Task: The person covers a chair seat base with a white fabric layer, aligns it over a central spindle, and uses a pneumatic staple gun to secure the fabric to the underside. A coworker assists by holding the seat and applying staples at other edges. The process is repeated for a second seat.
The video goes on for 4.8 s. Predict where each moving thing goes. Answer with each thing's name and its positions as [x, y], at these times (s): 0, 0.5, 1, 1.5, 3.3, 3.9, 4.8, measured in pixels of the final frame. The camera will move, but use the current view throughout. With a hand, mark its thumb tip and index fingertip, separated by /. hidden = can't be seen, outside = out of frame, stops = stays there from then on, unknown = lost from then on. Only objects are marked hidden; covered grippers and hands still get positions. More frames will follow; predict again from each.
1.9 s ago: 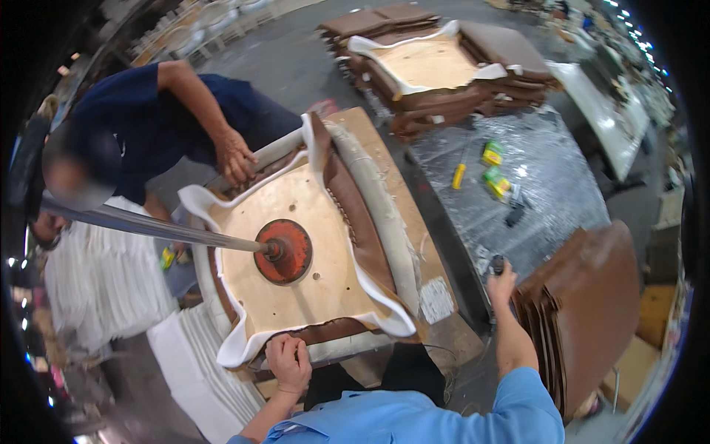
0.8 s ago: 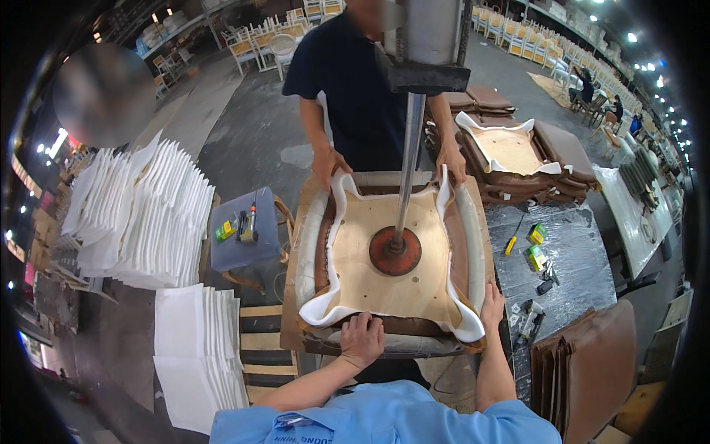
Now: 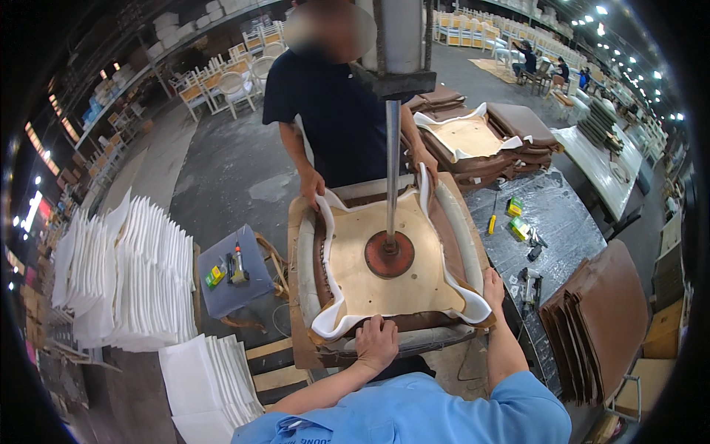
brown leather sheet with tan backing: [608, 311] [608, 311] [608, 311] [609, 318] hidden hidden [517, 341]
brown upholstered seat with plywood base: [389, 258] [381, 258] [368, 262] [472, 136] stops
padded grey seat mold: [389, 266] [389, 266] [389, 266] [389, 266] [386, 267] [393, 267] [418, 251]
left hand: [396, 330]/[391, 329] [399, 334]/[396, 330] [395, 352]/[398, 343] [429, 333]/[424, 310] [480, 305]/[461, 294] [469, 330]/[453, 312] [479, 425]/[475, 406]
right hand: [488, 267]/[488, 267] [486, 265]/[487, 264] [476, 267]/[483, 264] [602, 283]/[602, 285] [658, 253]/[658, 256] unknown

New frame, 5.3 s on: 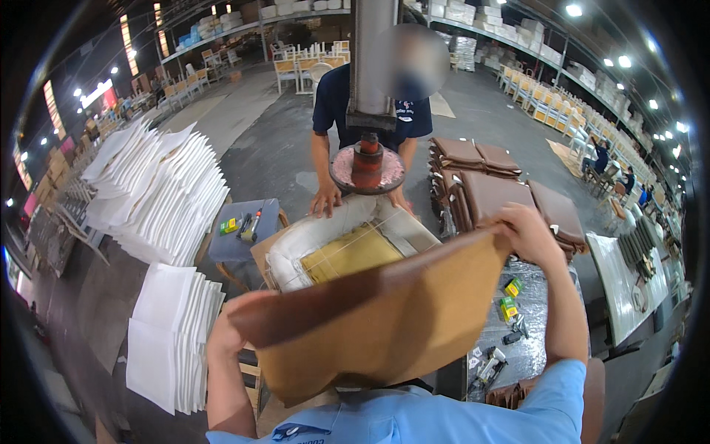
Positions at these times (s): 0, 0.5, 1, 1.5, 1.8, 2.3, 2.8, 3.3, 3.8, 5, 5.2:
brown leather sheet with tan backing: [377, 316] [344, 267] [352, 259] [349, 267] [352, 268] [361, 274] [356, 278] [351, 275] [324, 290] [287, 265] [287, 265]
left hand: [254, 315]/[270, 295] [260, 221]/[260, 225] [272, 290]/[263, 295] [277, 309]/[275, 314] [256, 304]/[256, 309] [275, 325]/[277, 325] [284, 334]/[286, 329] [287, 339]/[290, 339] [294, 356]/[295, 359] [184, 379]/[175, 377] [184, 370]/[168, 365]
right hand: [499, 231]/[496, 226] [400, 181]/[396, 180] [433, 286]/[440, 284] [422, 286]/[433, 287] [438, 269]/[440, 273] [457, 299]/[458, 304] [461, 294]/[459, 300] [463, 291]/[464, 295] [338, 338]/[332, 327] [269, 341]/[276, 337] [237, 374]/[243, 363]

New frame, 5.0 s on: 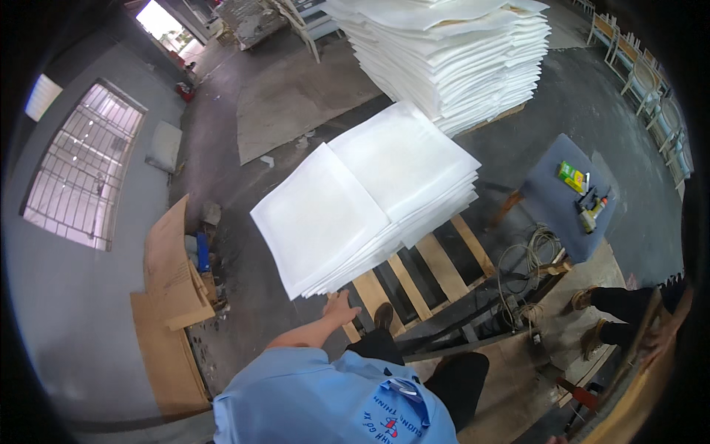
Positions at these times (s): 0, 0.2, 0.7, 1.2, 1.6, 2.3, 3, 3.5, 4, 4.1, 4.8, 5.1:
plywood seat base with white foam: [318, 219] [318, 219] [316, 214] [326, 215] [319, 210] [318, 210] [449, 370] [434, 440] hidden hidden hidden hidden
left hand: [363, 308]/[346, 287] [362, 277]/[343, 250] [319, 228]/[309, 225] [337, 250]/[340, 228] [308, 233]/[305, 210] [303, 202]/[302, 188] [403, 397]/[427, 392] outside outside/[487, 430] [476, 405]/[489, 379] outside [502, 443]/[522, 414]
right hand: [547, 437]/[553, 436] [455, 391]/[474, 382] [433, 381]/[443, 378] [428, 384]/[436, 382] [427, 381]/[435, 380] [429, 373]/[438, 370] [434, 401]/[439, 355] outside unknown

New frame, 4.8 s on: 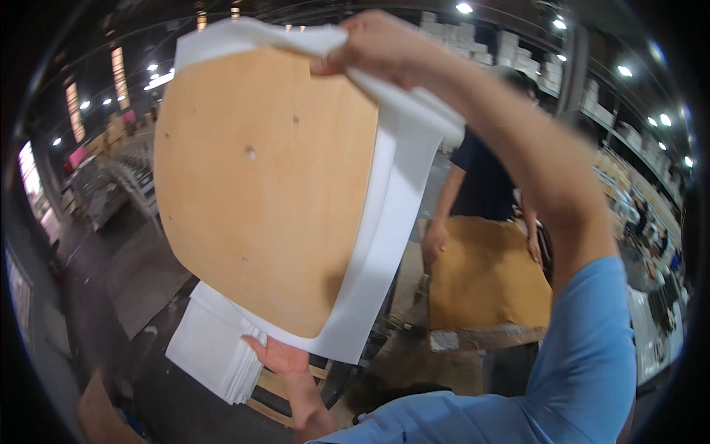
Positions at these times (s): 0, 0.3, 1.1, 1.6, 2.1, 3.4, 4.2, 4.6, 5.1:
brown leather sheet with tan backing: [486, 277] [486, 277] [486, 277] [486, 277] [486, 277] [486, 277] [486, 277] [540, 281] [539, 278]
plywood seat base with white foam: [272, 189] [385, 238] [478, 249] [491, 248] [493, 255] [486, 276] stops
left hand: [258, 325]/[269, 300] [341, 316]/[346, 307] [431, 287]/[424, 281] [419, 266]/[428, 263] [451, 256]/[446, 255] [436, 297]/[429, 288] [438, 303]/[434, 302] [426, 275]/[425, 278] [440, 271]/[434, 269]
right hand: [311, 75]/[328, 68] [452, 201]/[455, 192] [538, 228]/[535, 226] [549, 250]/[543, 252] [547, 270]/[543, 274] [532, 293]/[543, 293] [535, 303]/[544, 298] [540, 293]/[537, 298] [539, 289]/[540, 288]

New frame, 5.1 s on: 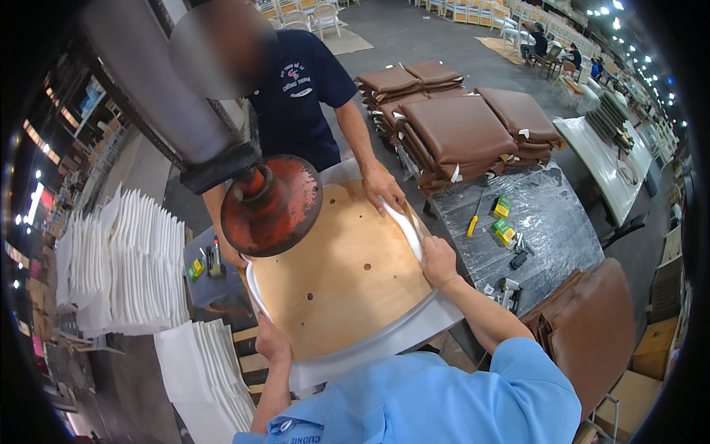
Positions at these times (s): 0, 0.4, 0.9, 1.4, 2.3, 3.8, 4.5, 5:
brown leather sheet with tan backing: [419, 225] [419, 223] [419, 222] [410, 206] [419, 220] [253, 338] [408, 222] [408, 222]
left hand: [268, 316]/[263, 313] [272, 318]/[263, 310] [416, 242]/[416, 225] [417, 244]/[414, 233] [420, 241]/[416, 233] [254, 353]/[261, 349] [259, 311]/[258, 318] [259, 306]/[257, 313]
right hand: [423, 249]/[425, 247] [424, 246]/[425, 244] [416, 228]/[422, 230] [415, 222]/[418, 227] [433, 238]/[439, 242] [479, 275]/[476, 278] [424, 240]/[434, 246] [422, 243]/[433, 246]

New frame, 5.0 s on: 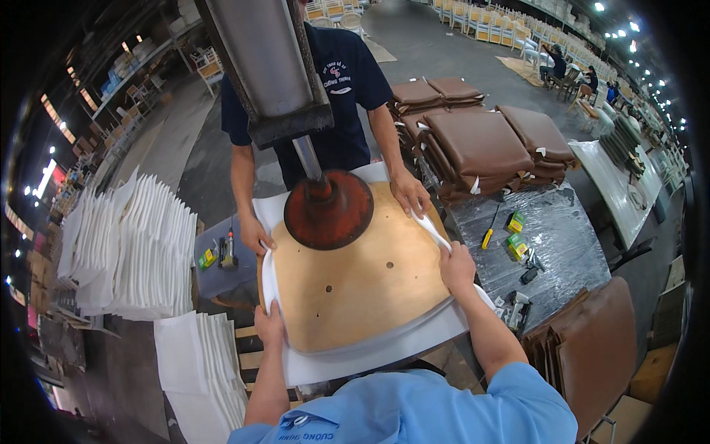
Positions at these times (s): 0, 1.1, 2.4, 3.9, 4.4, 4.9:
brown leather sheet with tan backing: [437, 222] [437, 222] [437, 222] [394, 335] [394, 341] [386, 343]
left hand: [274, 298]/[269, 305] [269, 296]/[270, 306] [359, 326]/[358, 322] [364, 337]/[381, 342] [370, 338]/[386, 356] [334, 302]/[331, 301]
right hand: [442, 247]/[452, 251] [442, 251]/[451, 248] [400, 299]/[403, 291] [413, 313]/[404, 339] [413, 322]/[422, 343] [392, 272]/[391, 262]

